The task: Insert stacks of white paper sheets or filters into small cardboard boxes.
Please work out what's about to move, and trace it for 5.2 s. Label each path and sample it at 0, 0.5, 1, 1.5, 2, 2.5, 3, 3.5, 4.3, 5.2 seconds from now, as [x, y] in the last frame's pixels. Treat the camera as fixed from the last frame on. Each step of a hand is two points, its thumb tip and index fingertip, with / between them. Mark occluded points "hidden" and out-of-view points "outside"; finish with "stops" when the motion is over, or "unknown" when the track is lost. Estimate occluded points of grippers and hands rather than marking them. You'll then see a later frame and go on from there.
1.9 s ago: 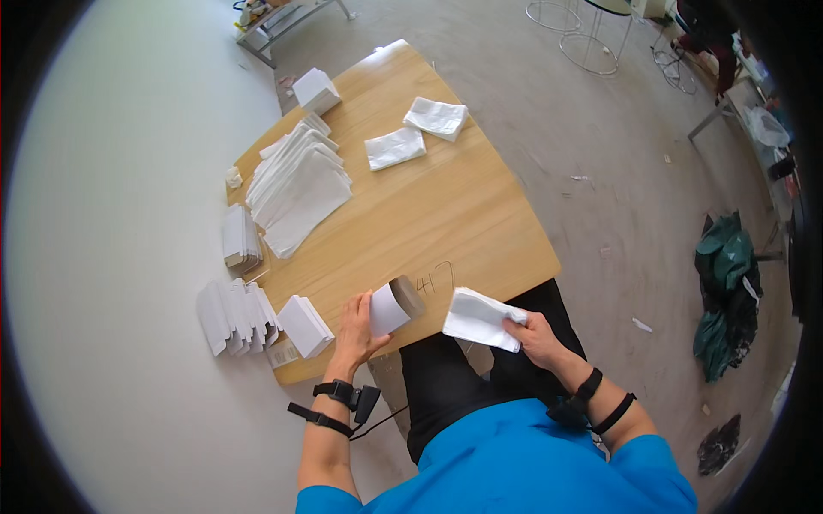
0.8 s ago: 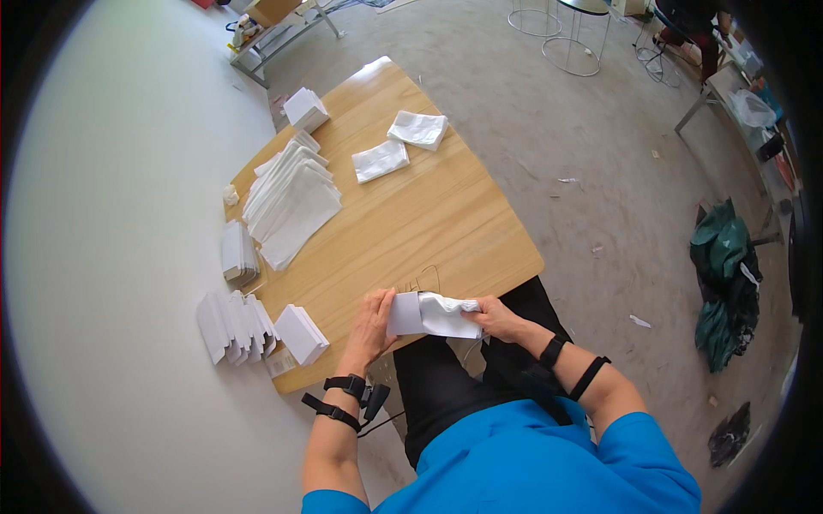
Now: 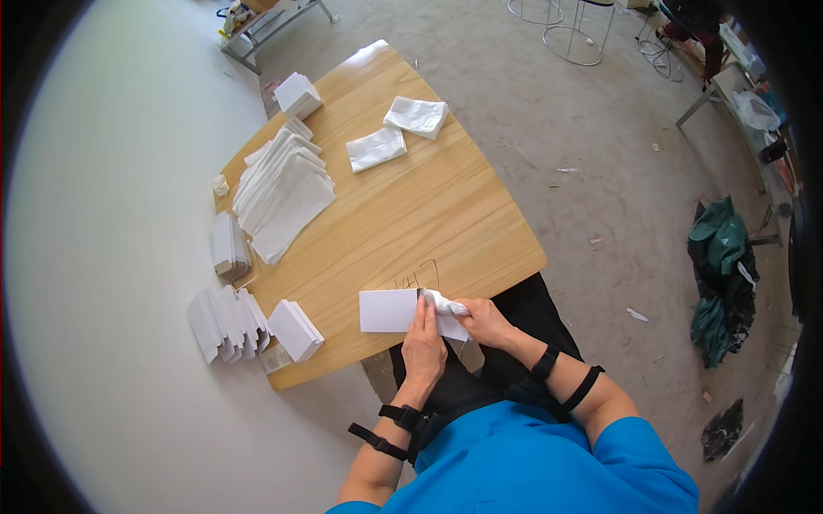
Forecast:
small white cardboard box: [388, 311] [390, 310] [391, 309] [388, 310] [386, 315] [399, 314] [372, 315] [401, 328] [417, 342] [441, 384]
folded stack of white sheets: [445, 315] [448, 310] [450, 310] [448, 313] [443, 313] [444, 310] [406, 346] [450, 313] [449, 331] [431, 369]
left hand: [432, 328]/[430, 303] [434, 325]/[432, 313] [428, 335]/[404, 290] [430, 335]/[425, 304] [423, 340]/[392, 292] [404, 336]/[396, 290] [401, 323]/[362, 309] [413, 349]/[387, 305] [429, 364]/[405, 321] [444, 394]/[436, 370]
right hand: [455, 316]/[446, 309] [461, 308]/[469, 301] [479, 306]/[477, 302] [472, 309]/[470, 304] [471, 308]/[469, 304] [464, 300]/[463, 298] [438, 372]/[422, 347] [461, 301]/[458, 302] [449, 326]/[454, 308] [444, 365]/[418, 344]

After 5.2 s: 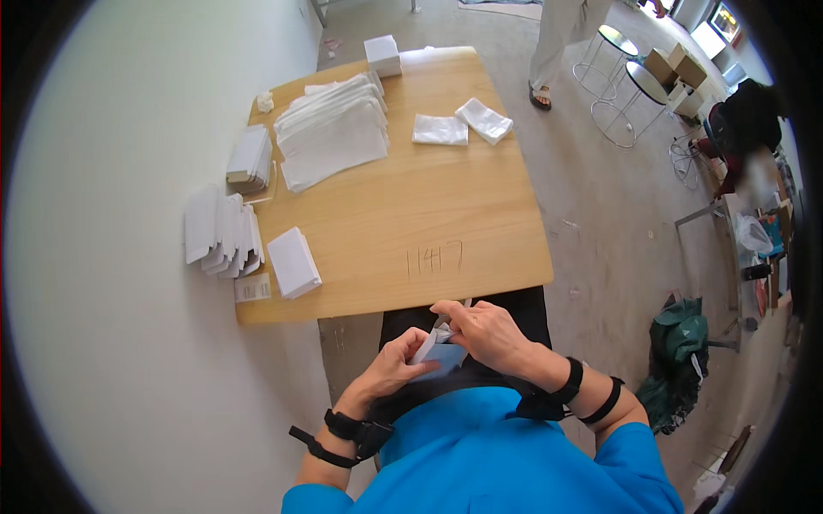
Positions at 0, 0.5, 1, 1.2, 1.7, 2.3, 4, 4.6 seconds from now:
small white cardboard box: [437, 357] [430, 387] [429, 364] [430, 355] [432, 370] [434, 373] [429, 357] [431, 357]
folded stack of white sheets: [442, 334] [442, 367] hidden hidden hidden hidden hidden hidden
left hand: [439, 367]/[434, 343] [434, 423]/[460, 368] [431, 433]/[465, 316] [433, 425]/[467, 305] [430, 432]/[461, 312] [427, 429]/[465, 318] [430, 402]/[444, 296] [436, 406]/[452, 301]
right hand: [454, 335]/[441, 306] [454, 365]/[429, 338] [455, 403]/[410, 385] [452, 413]/[427, 395] [495, 458]/[522, 402] [483, 480]/[479, 382] [461, 448]/[461, 390] [459, 444]/[453, 395]

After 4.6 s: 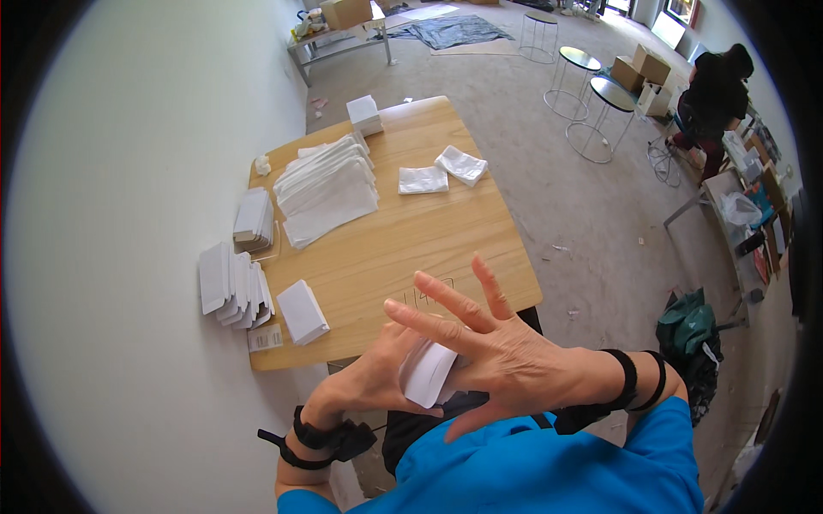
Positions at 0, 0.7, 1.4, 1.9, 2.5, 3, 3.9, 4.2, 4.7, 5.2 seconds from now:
small white cardboard box: [428, 374] [436, 294] [445, 301] [458, 385] [467, 416] stops
left hand: [438, 417]/[441, 324] [424, 309]/[410, 285] [428, 311]/[424, 299] [438, 394]/[425, 362] [436, 397]/[437, 387] [439, 395]/[442, 386] [447, 408]/[446, 396] [446, 410]/[443, 397] [444, 410]/[445, 398] [449, 415]/[452, 394]
right hand: [457, 441]/[447, 398] [444, 306]/[438, 287] [455, 303]/[451, 285] [474, 381]/[476, 347] [481, 381]/[481, 374] [474, 386]/[475, 382] [478, 399]/[476, 388] [479, 403]/[476, 388] [486, 398]/[480, 388] [482, 404]/[476, 390]

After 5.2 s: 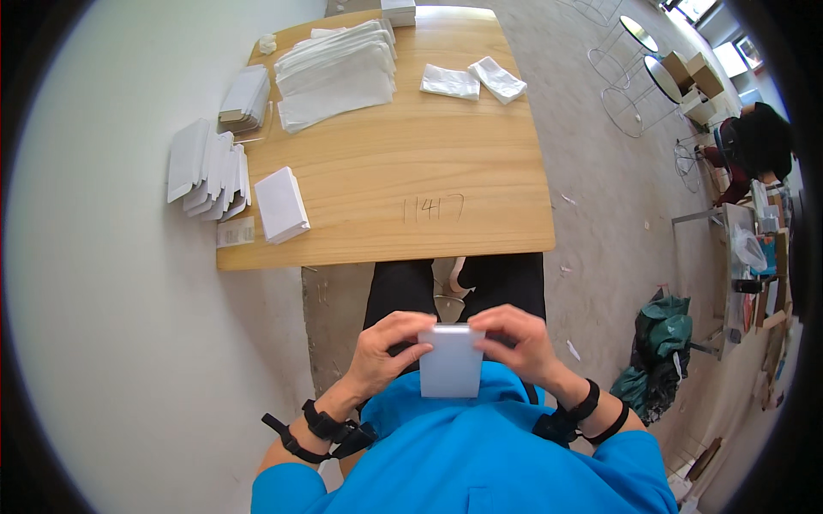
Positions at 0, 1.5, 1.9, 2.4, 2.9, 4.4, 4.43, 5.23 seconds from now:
small white cardboard box: [450, 362] outside stops
folded stack of white sheets: [450, 82] [450, 82] [446, 88] [453, 97] [428, 118] [418, 292] [416, 293] [418, 302]
left hand: [433, 357]/[442, 334] [320, 186]/[318, 173] [406, 218]/[406, 209] [408, 218]/[406, 211] [416, 160]/[377, 112] [396, 286]/[399, 281] [396, 288]/[400, 283] [404, 314]/[404, 303]
right hand: [473, 353]/[471, 335] [422, 115]/[423, 111] [460, 78]/[456, 75] [460, 96]/[456, 88] [449, 122]/[443, 113] [433, 288]/[418, 289] [432, 288]/[417, 289] [446, 299]/[433, 294]

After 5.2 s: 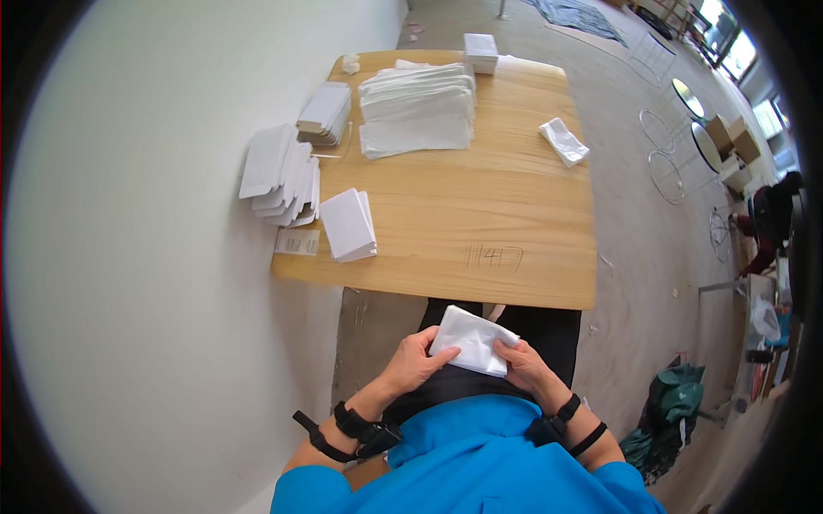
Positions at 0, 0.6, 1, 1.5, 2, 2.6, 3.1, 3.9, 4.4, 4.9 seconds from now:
folded stack of white sheets: [473, 342] [479, 355] [448, 352] [450, 355] [474, 312] [495, 269] [494, 273] [499, 293] [487, 361] [468, 353]
left hand: [459, 350]/[458, 340] [460, 350]/[460, 341] [421, 338]/[434, 339] [422, 341]/[432, 334] [473, 310]/[477, 297] [476, 274]/[480, 266] [481, 281]/[488, 268] [492, 297]/[494, 292] [469, 359]/[479, 351] [402, 304]/[388, 299]
right hand: [494, 342]/[482, 336] [502, 350]/[486, 343] [468, 376]/[453, 355] [461, 359]/[453, 353] [490, 327]/[481, 317] [511, 277]/[500, 259] [500, 280]/[496, 264] [498, 313]/[498, 297] [498, 387]/[493, 310] [489, 345]/[480, 346]

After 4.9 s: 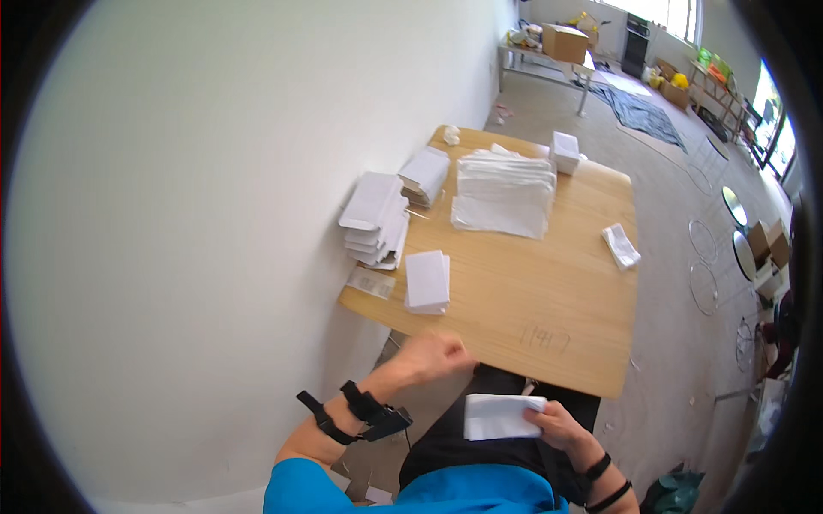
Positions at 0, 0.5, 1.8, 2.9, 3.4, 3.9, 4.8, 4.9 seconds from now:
folded stack of white sheets: [503, 416] [528, 417] [577, 413] [580, 412] [556, 406] [544, 399] [532, 393] [531, 393]
small white cardboard box: [369, 202] [367, 203] [516, 359] [551, 383] [535, 372] [527, 361] [517, 365] [517, 365]
left hand: [461, 360]/[448, 354] [347, 232]/[352, 222] [521, 355]/[475, 329] [525, 402]/[569, 358] [510, 387]/[557, 358] [518, 399]/[542, 382] [491, 373]/[532, 348] [492, 373]/[531, 349]
right hand: [522, 414]/[513, 413] [547, 420]/[539, 414] [588, 425]/[585, 415] [593, 425]/[584, 418] [568, 412]/[558, 407] [551, 402]/[542, 398] [539, 393]/[531, 390] [539, 394]/[532, 391]

